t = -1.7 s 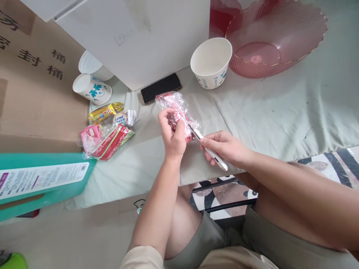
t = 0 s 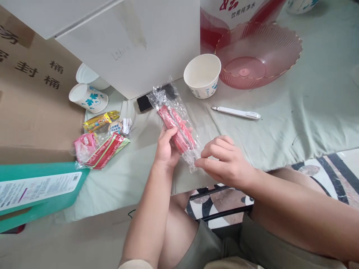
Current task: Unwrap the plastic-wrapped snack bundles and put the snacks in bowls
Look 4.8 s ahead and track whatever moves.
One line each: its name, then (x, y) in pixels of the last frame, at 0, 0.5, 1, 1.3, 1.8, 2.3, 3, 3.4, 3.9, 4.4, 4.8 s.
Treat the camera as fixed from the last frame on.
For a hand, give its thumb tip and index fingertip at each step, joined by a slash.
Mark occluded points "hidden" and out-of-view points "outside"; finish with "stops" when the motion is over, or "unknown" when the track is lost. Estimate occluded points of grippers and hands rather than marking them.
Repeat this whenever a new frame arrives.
bunch of red, brown and green snack sticks: (178, 130) (192, 138) (191, 133) (211, 123) (216, 124) (223, 121) (228, 120) (230, 118) outside (242, 71) (242, 71)
clear plastic wrap: (177, 127) (194, 140) (195, 135) (190, 126) (187, 129) (194, 129) (182, 134) (153, 127) (166, 133) (164, 141) (158, 141)
left hand: (177, 126)/(178, 123) (192, 131)/(194, 124) (185, 124)/(190, 121) (171, 119)/(186, 111) (163, 124)/(174, 113) (177, 126)/(186, 106) (164, 124)/(171, 114) (129, 127)/(128, 113) (152, 129)/(154, 128) (150, 132)/(148, 138) (142, 138)/(139, 145)
right hand: (202, 159)/(195, 166) (203, 138)/(204, 135) (207, 131)/(206, 122) (205, 127)/(200, 119) (205, 128)/(206, 121) (204, 131)/(205, 122) (208, 126)/(210, 121) (212, 121)/(215, 117) (272, 18)/outside (205, 55)/(193, 47) (162, 106)/(153, 94)

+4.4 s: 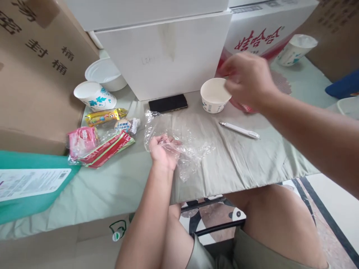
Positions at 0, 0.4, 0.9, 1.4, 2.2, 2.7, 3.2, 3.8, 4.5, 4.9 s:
clear plastic wrap: (177, 146) (170, 145) (171, 147) (170, 144) (196, 150) (222, 148) (198, 139) (195, 160) (196, 160) (216, 158)
left hand: (163, 135)/(162, 141) (154, 140)/(152, 146) (153, 138)/(152, 144) (153, 136)/(153, 143) (174, 131)/(182, 136) (199, 140)/(195, 141) (170, 140)/(164, 140) (170, 135)/(169, 137) (162, 135)/(152, 137) (178, 142)/(171, 135)
right hand: (228, 79)/(218, 71) (171, 113)/(165, 101) unknown

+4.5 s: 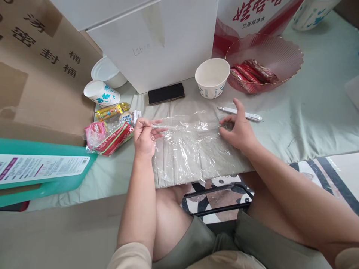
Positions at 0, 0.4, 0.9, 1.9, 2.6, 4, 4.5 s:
clear plastic wrap: (191, 146) (208, 143) (211, 144) (212, 137) (197, 145) (204, 135) (202, 134)
left hand: (155, 123)/(147, 126) (171, 129)/(166, 123) (172, 129)/(167, 127) (161, 127)/(162, 127) (161, 136)/(167, 120) (191, 126)/(187, 121) (189, 133)/(190, 124)
right hand: (222, 129)/(226, 103) (243, 112)/(249, 116) (231, 119)/(238, 117) unknown

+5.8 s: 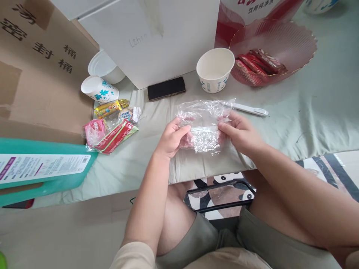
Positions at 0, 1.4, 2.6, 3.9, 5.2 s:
bundle of green and red snack sticks: (117, 137) (117, 137) (117, 137) (117, 137) (175, 143)
clear plastic wrap: (116, 136) (116, 136) (116, 136) (116, 136) (174, 140)
left hand: (194, 126)/(193, 122) (213, 132)/(208, 127) unknown
right hand: (214, 124)/(218, 122) (212, 132)/(213, 125) (215, 126)/(215, 124) (206, 123)/(214, 127) (202, 139)/(203, 135)

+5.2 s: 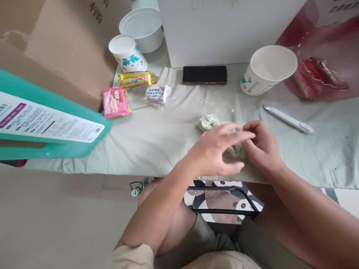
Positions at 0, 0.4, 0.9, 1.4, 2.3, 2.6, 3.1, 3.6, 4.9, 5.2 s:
white utility knife: (288, 119) (288, 119) (288, 119) (288, 119) (288, 119) (288, 119) (288, 119) (285, 116) (253, 138) (245, 142)
bundle of green and red snack sticks: (220, 134) (222, 133) (237, 138) (236, 139) (238, 127) (248, 121) (244, 122) (218, 113) (230, 112) (225, 107)
clear plastic wrap: (219, 131) (222, 131) (237, 136) (236, 137) (237, 127) (246, 121) (242, 122) (217, 113) (229, 113) (224, 107)
left hand: (231, 151)/(242, 135) (208, 121)/(206, 112) (240, 142)/(238, 128) (231, 140)/(230, 111) (238, 131)/(236, 117) (246, 118)/(235, 116) (255, 124)/(236, 113) (225, 115)/(211, 107) (238, 117)/(223, 106) (234, 112)/(216, 101)
right hand: (240, 138)/(242, 134) (241, 146)/(237, 138) (233, 143)/(239, 137) (231, 144)/(231, 116) (238, 134)/(232, 125) (245, 130)/(238, 127) (250, 131)/(237, 127) (279, 123)/(283, 117) (243, 139)/(240, 154) (235, 145)/(237, 158)

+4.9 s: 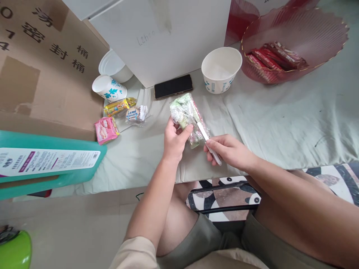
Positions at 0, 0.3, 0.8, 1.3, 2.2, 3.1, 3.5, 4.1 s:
white utility knife: (207, 140) (205, 144) (202, 147) (233, 113) (249, 113) stops
bundle of green and red snack sticks: (189, 120) (181, 117) (162, 114) (200, 132) (205, 137) (207, 128) (208, 133) (208, 134)
clear plastic wrap: (189, 120) (181, 117) (162, 114) (202, 132) (205, 135) (204, 127) (205, 138) (203, 154)
left hand: (194, 123)/(185, 114) (186, 121)/(177, 113) (162, 115)/(157, 108) (202, 146)/(198, 116) (182, 128)/(184, 130) (167, 129)/(167, 129) (175, 148)/(177, 151) (183, 134)/(180, 119)
right hand: (200, 142)/(206, 155) (199, 148)/(206, 159) (201, 152)/(208, 162) (235, 117)/(234, 118) (221, 130)/(220, 133) (239, 119)/(232, 123) (239, 140)/(234, 144) (224, 143)/(212, 128)

